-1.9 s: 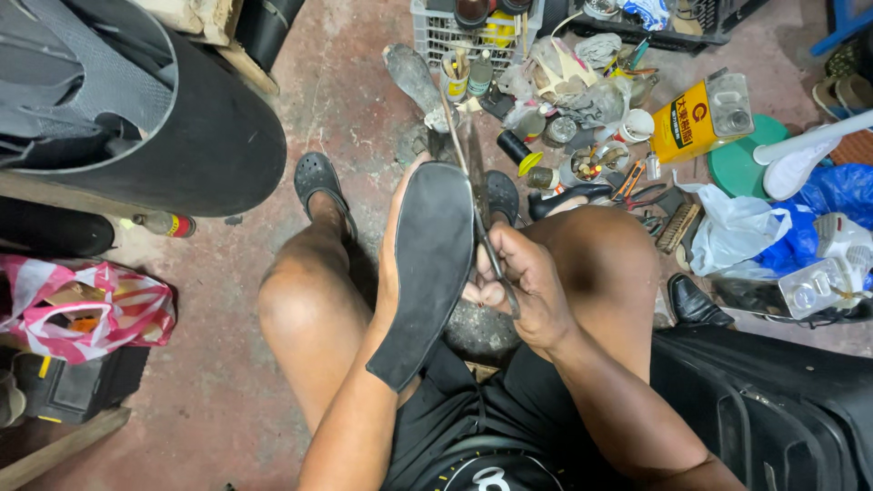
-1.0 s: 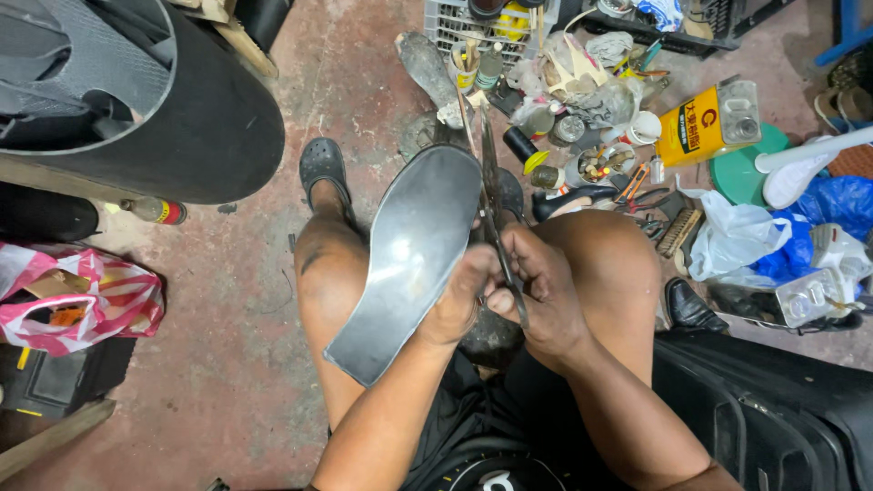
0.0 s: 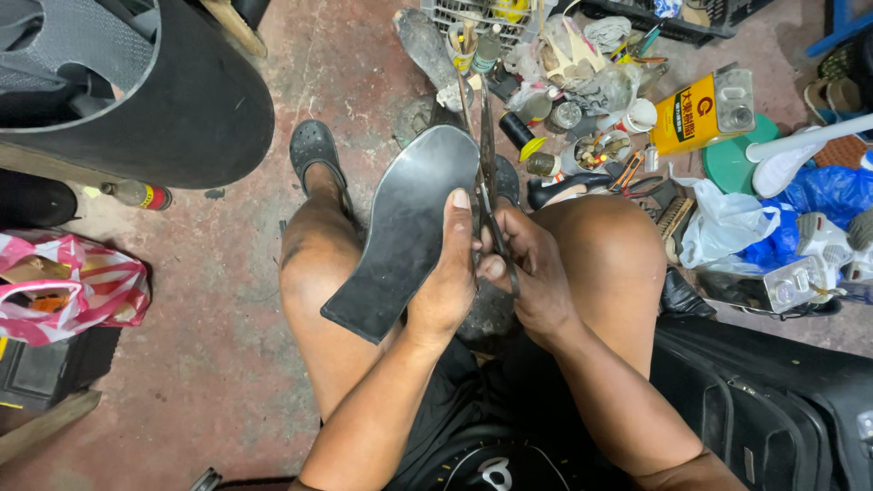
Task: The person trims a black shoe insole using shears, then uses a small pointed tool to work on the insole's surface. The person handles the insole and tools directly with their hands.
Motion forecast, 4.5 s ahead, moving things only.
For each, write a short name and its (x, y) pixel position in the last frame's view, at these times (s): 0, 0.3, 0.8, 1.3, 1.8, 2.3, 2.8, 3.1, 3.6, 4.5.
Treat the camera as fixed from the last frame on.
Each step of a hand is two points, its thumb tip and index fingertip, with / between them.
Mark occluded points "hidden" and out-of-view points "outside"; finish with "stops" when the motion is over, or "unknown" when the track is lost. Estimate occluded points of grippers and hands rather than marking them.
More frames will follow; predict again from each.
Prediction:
black shoe insole: (404, 235) (392, 242) (367, 251) (386, 239) (397, 229) (409, 235) (414, 231) (412, 232) (412, 241) (391, 261)
large metal shears: (486, 188) (473, 198) (451, 212) (466, 195) (480, 192) (487, 197) (492, 192) (492, 195) (495, 214) (480, 227)
left hand: (459, 206)/(483, 227) (446, 212)/(469, 233) (424, 223)/(444, 228) (441, 206)/(459, 206) (458, 187)/(470, 200) (466, 192)/(484, 216) (471, 186)/(492, 210) (472, 188)/(490, 202) (474, 209)/(485, 217) (465, 215)/(473, 223)
right hand: (489, 265)/(488, 251) (476, 274)/(477, 263) (456, 297)/(460, 273) (467, 271)/(472, 256) (489, 272)/(482, 256) (489, 270)/(490, 258) (491, 262)/(495, 253) (490, 265)/(497, 254) (496, 278)/(494, 265) (485, 301)/(498, 283)

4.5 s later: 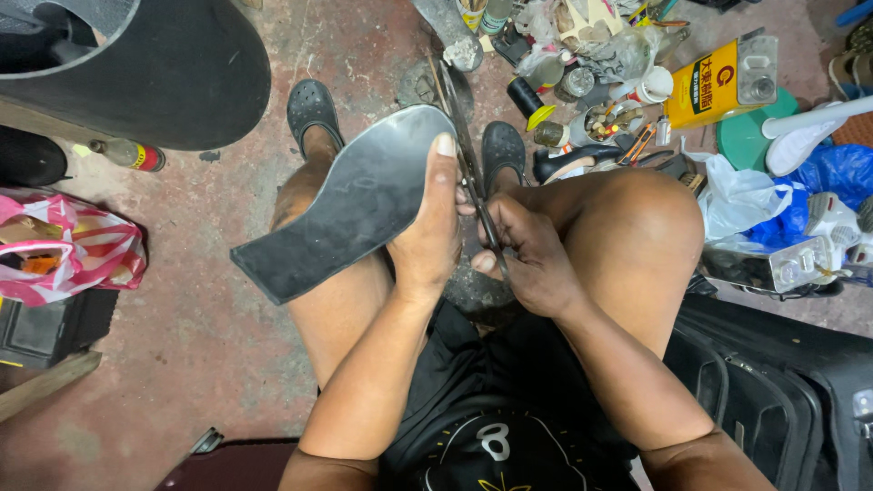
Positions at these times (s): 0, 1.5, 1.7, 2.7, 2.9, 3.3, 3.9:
black shoe insole: (355, 205) (388, 200) (388, 201) (400, 208) (402, 213) (414, 217) (404, 226)
large metal shears: (469, 168) (501, 179) (498, 182) (510, 192) (510, 198) (525, 203) (513, 208)
left hand: (449, 147)/(460, 161) (483, 168)/(486, 172) (482, 171)/(485, 170) (495, 187)/(493, 190) (498, 194)/(497, 197) (509, 204)/(506, 205) (497, 205)/(495, 202)
right hand: (472, 259)/(490, 240) (508, 262)/(513, 244) (506, 261)/(512, 247) (517, 270)/(522, 258) (519, 277)/(518, 261) (532, 281)/(536, 264) (520, 287)/(529, 270)

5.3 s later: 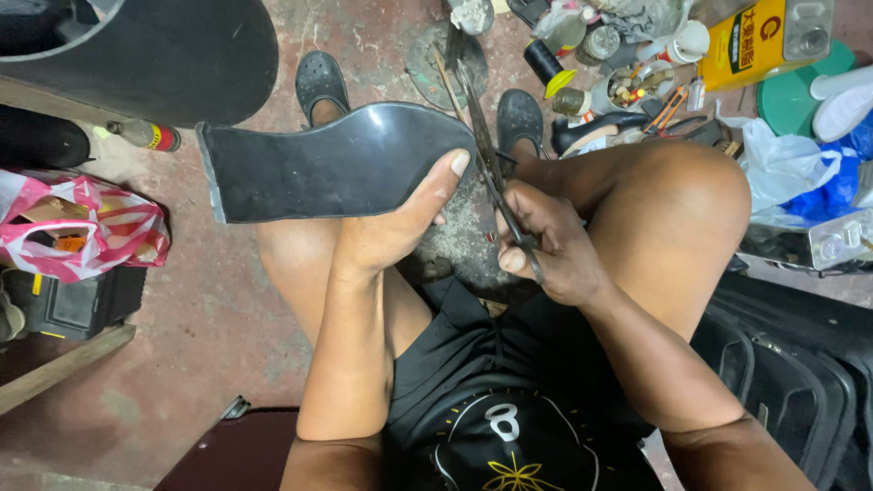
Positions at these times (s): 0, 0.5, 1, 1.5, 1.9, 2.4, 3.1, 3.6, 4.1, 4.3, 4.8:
black shoe insole: (338, 166) (315, 157) (333, 135) (319, 120) (330, 138) (355, 139) (354, 140) (377, 137) (368, 128) (363, 125) (386, 137)
large metal shears: (488, 166) (480, 159) (486, 168) (483, 158) (475, 174) (485, 188) (480, 185) (492, 192) (485, 183) (481, 179) (492, 189)
left hand: (460, 161)/(456, 157) (447, 155)/(442, 154) (451, 154)/(445, 150) (446, 144)/(438, 137) (444, 168)/(434, 163) (452, 180)/(442, 180) (449, 177)/(441, 171) (460, 180)/(447, 167) (454, 168)/(441, 164) (450, 165)/(438, 167) (466, 185)/(456, 169)

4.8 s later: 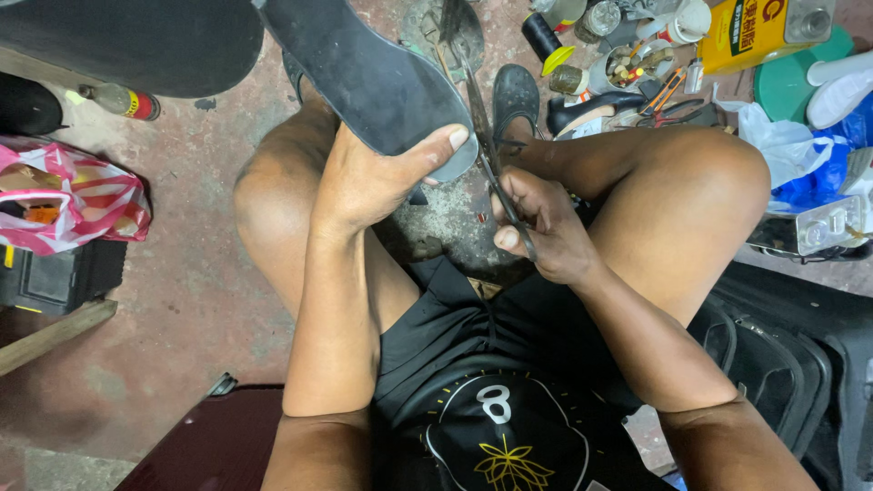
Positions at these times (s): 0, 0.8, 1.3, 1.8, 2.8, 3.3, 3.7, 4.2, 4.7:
black shoe insole: (368, 79) (358, 56) (375, 61) (376, 71) (396, 91) (399, 100) (408, 101) (391, 84) (392, 83)
large metal shears: (486, 147) (475, 132) (491, 139) (485, 138) (493, 155) (494, 160) (496, 159) (490, 147) (489, 148)
left hand: (458, 137)/(447, 120) (436, 102)/(428, 91) (453, 115)/(440, 90) (449, 115)/(438, 96) (462, 137)/(447, 113) (463, 146)/(452, 125) (469, 150)/(460, 131) (460, 137)/(447, 117) (451, 123)/(446, 115)

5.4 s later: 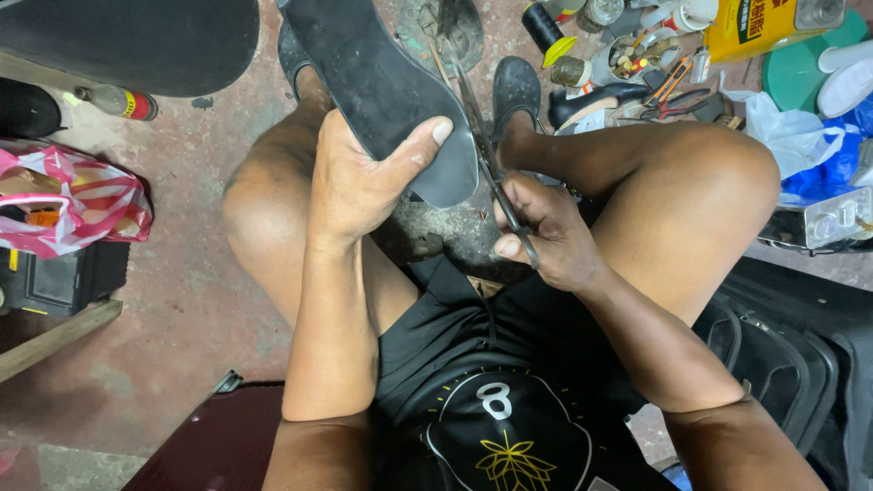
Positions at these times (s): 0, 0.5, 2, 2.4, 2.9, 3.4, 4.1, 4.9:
black shoe insole: (382, 89) (391, 91) (404, 105) (402, 105) (384, 91) (415, 83) (413, 82) (419, 96)
left hand: (442, 130)/(437, 113) (447, 139)/(440, 126) (455, 155)/(450, 134) (451, 151)/(446, 127) (423, 110)/(423, 91) (455, 100)/(443, 83) (451, 104)/(445, 91) (455, 120)/(449, 104)
right hand: (494, 247)/(514, 226) (500, 247)/(501, 223) (502, 251)/(507, 228) (499, 242)/(513, 231) (487, 239)/(503, 219) (500, 224)/(509, 208) (499, 223)/(508, 214) (501, 226)/(508, 221)

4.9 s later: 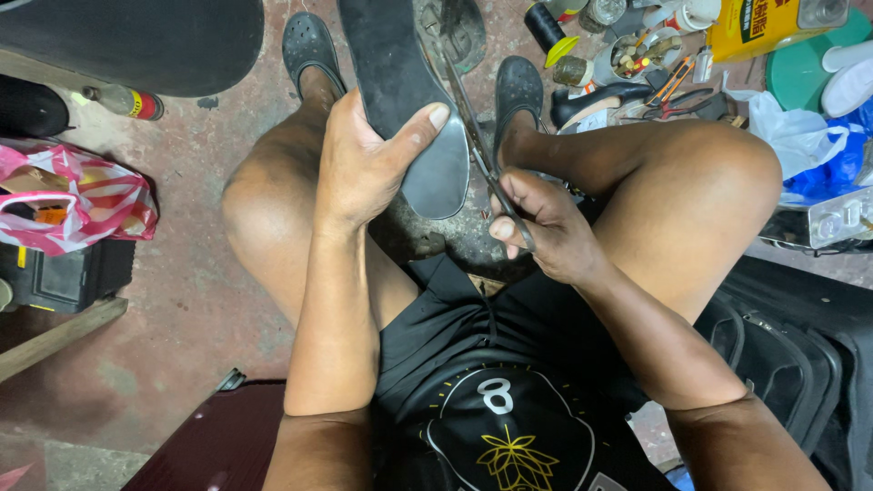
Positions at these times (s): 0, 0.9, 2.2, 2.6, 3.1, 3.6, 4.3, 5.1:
black shoe insole: (404, 89) (414, 94) (419, 117) (415, 114) (419, 107) (438, 109) (443, 113) (452, 122)
large metal shears: (477, 140) (483, 140) (476, 157) (474, 153) (478, 143) (493, 149) stops
left hand: (442, 114)/(436, 97) (449, 122)/(446, 89) (448, 147)/(448, 119) (448, 142)/(445, 111) (425, 90)/(438, 103) (451, 98)/(449, 106) (455, 106)/(457, 109) (464, 115)/(463, 117)
right hand: (493, 224)/(501, 220) (494, 227)/(502, 217) (496, 240)/(510, 228) (497, 235)/(504, 227) (514, 221)/(505, 215) (517, 223)/(520, 214) (510, 224)/(520, 219) (510, 226)/(519, 218)

